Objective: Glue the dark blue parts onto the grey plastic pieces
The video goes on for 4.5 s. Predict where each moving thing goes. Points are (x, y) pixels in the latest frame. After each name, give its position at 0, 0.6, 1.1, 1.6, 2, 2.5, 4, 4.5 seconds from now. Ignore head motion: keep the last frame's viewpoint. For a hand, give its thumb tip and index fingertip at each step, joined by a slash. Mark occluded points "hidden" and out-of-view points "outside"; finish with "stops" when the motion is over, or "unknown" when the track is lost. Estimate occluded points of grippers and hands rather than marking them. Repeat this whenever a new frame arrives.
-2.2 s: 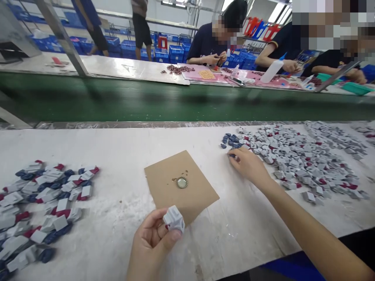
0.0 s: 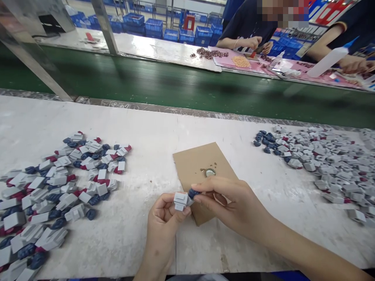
grey plastic piece with red insert: (182, 201) (161, 206) (138, 203) (111, 201) stops
small dark blue plastic part: (192, 194) (168, 219) (145, 217) (122, 214) (104, 213) stops
grey plastic piece with red insert: hidden hidden (348, 196) (317, 236) (226, 201) (203, 199) (197, 198) (195, 203)
small dark blue plastic part: hidden hidden hidden hidden (285, 150) (292, 158) (262, 173) (211, 171)
left hand: (189, 205)/(182, 201) (167, 197)/(176, 200) unknown
right hand: (199, 195)/(192, 194) (247, 201)/(245, 182) (337, 192)/(341, 188) (314, 245)/(315, 207) (286, 179)/(284, 165) (291, 159)/(291, 158) (258, 178)/(246, 170) (219, 173)/(208, 166)

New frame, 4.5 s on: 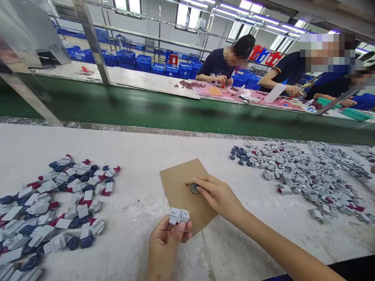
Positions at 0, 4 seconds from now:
left hand: (187, 219)/(185, 215) (190, 233)/(193, 232)
right hand: (201, 186)/(191, 181) (215, 228)/(212, 208)

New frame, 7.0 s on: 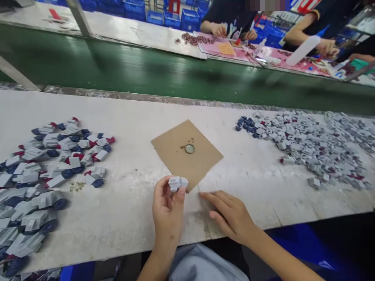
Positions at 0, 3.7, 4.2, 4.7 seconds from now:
grey plastic piece with red insert: (178, 183) hidden hidden outside

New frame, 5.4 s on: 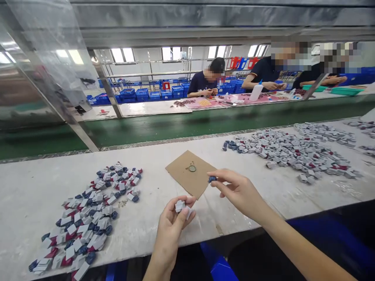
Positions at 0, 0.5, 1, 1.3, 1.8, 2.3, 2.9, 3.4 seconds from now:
grey plastic piece with red insert: (183, 208) (175, 192) (174, 187) (178, 185) (179, 187) (174, 185) (176, 187) (178, 187)
small dark blue plastic part: (212, 179) (198, 159) (199, 161) (199, 163) (199, 163) (196, 162) (198, 162) (193, 164)
left hand: (190, 206)/(189, 200) (176, 189)/(172, 190) (170, 183)/(176, 182) (181, 182)/(180, 184) (176, 183)/(178, 181) (177, 184)/(171, 186) (179, 184)/(172, 185) (182, 186)/(178, 184)
right hand: (214, 181)/(206, 175) (197, 161)/(194, 159) (198, 163)/(195, 161) (199, 164)/(196, 163) (198, 163)/(195, 163) (196, 163)/(194, 162) (199, 164)/(195, 161) (195, 164)/(190, 164)

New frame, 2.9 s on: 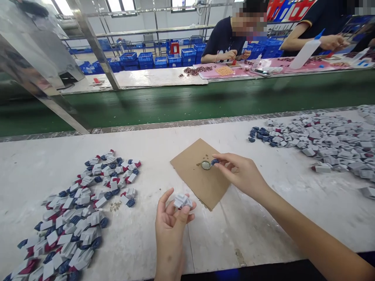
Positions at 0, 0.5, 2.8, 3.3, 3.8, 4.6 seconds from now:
small dark blue plastic part: (215, 162) (206, 163) hidden hidden hidden hidden
grey plastic piece with red insert: (322, 168) (322, 168) hidden (321, 160) (273, 206) (222, 195)
left hand: (188, 201)/(176, 194) (192, 205)/(185, 196) unknown
right hand: (216, 165)/(210, 159) (210, 163)/(203, 162) (367, 176)/(366, 167) (324, 161)/(324, 156) (277, 211)/(293, 193) (264, 147)/(258, 145)

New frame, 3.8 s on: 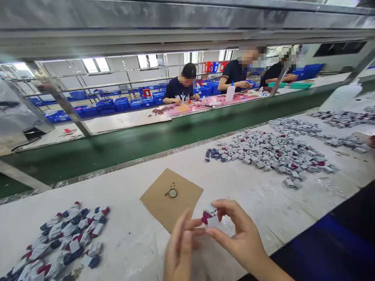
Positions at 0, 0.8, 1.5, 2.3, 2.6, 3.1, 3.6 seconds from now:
grey plastic piece with red insert: (211, 218) (179, 221) (172, 221) (162, 222) (154, 231) (153, 234) (157, 240)
small dark blue plastic part: hidden hidden (205, 160) (195, 177) (181, 186) (168, 202) (148, 226)
left hand: (187, 227)/(191, 215) (176, 221)/(172, 214) (167, 221)/(165, 217) (161, 221)/(152, 224) (155, 231)/(151, 230) (151, 232)/(148, 235) (156, 236)/(149, 237)
right hand: (208, 222)/(212, 204) (206, 169)/(205, 167) (202, 161)/(205, 159) (193, 176)/(193, 177) (178, 190)/(176, 186) (169, 193)/(163, 194) (155, 223)/(143, 225)

